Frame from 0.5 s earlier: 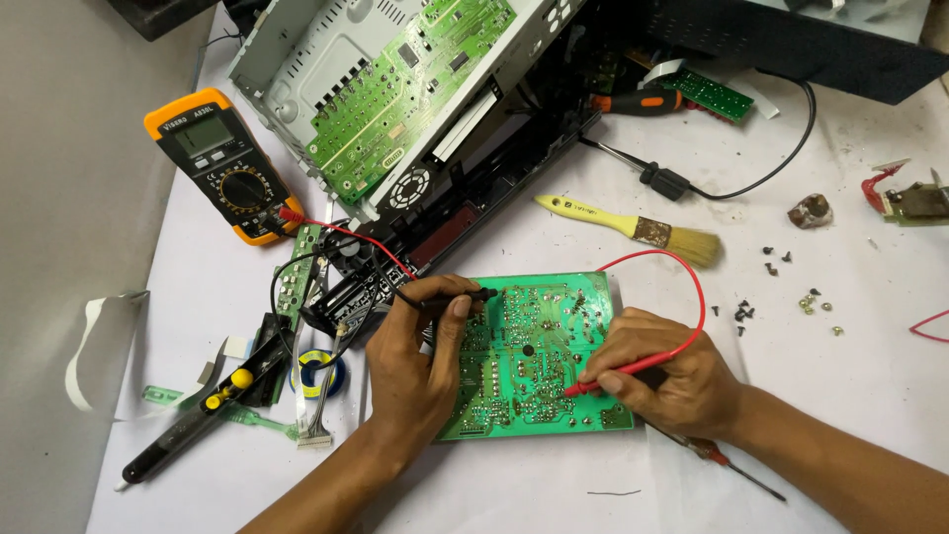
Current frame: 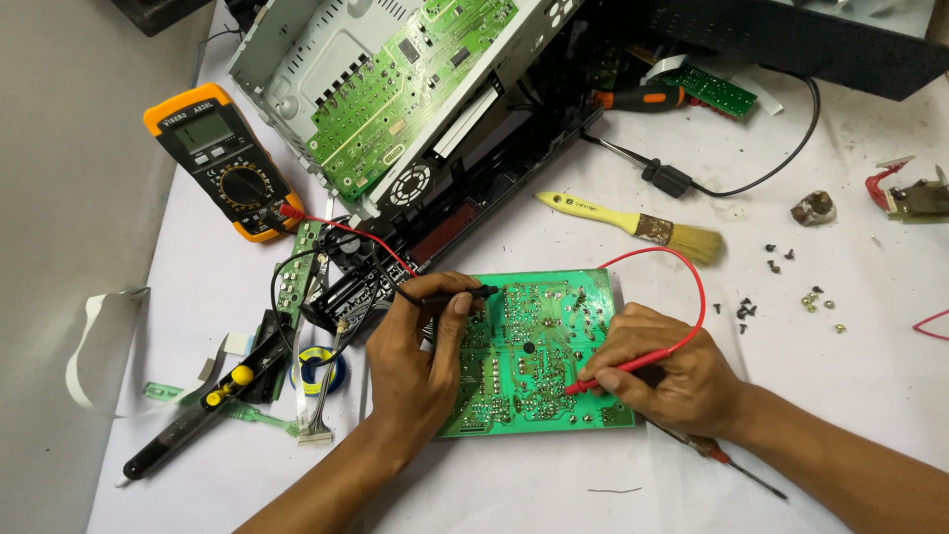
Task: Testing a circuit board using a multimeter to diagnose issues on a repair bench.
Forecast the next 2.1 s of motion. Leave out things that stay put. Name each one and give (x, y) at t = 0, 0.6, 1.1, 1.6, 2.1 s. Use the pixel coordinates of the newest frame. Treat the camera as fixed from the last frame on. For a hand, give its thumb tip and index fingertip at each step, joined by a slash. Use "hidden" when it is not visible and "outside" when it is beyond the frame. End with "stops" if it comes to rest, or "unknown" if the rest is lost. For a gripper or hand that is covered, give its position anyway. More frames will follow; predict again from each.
right hand: (598, 376)/(585, 373) (596, 399)/(585, 390) (595, 391)/(587, 387) stops

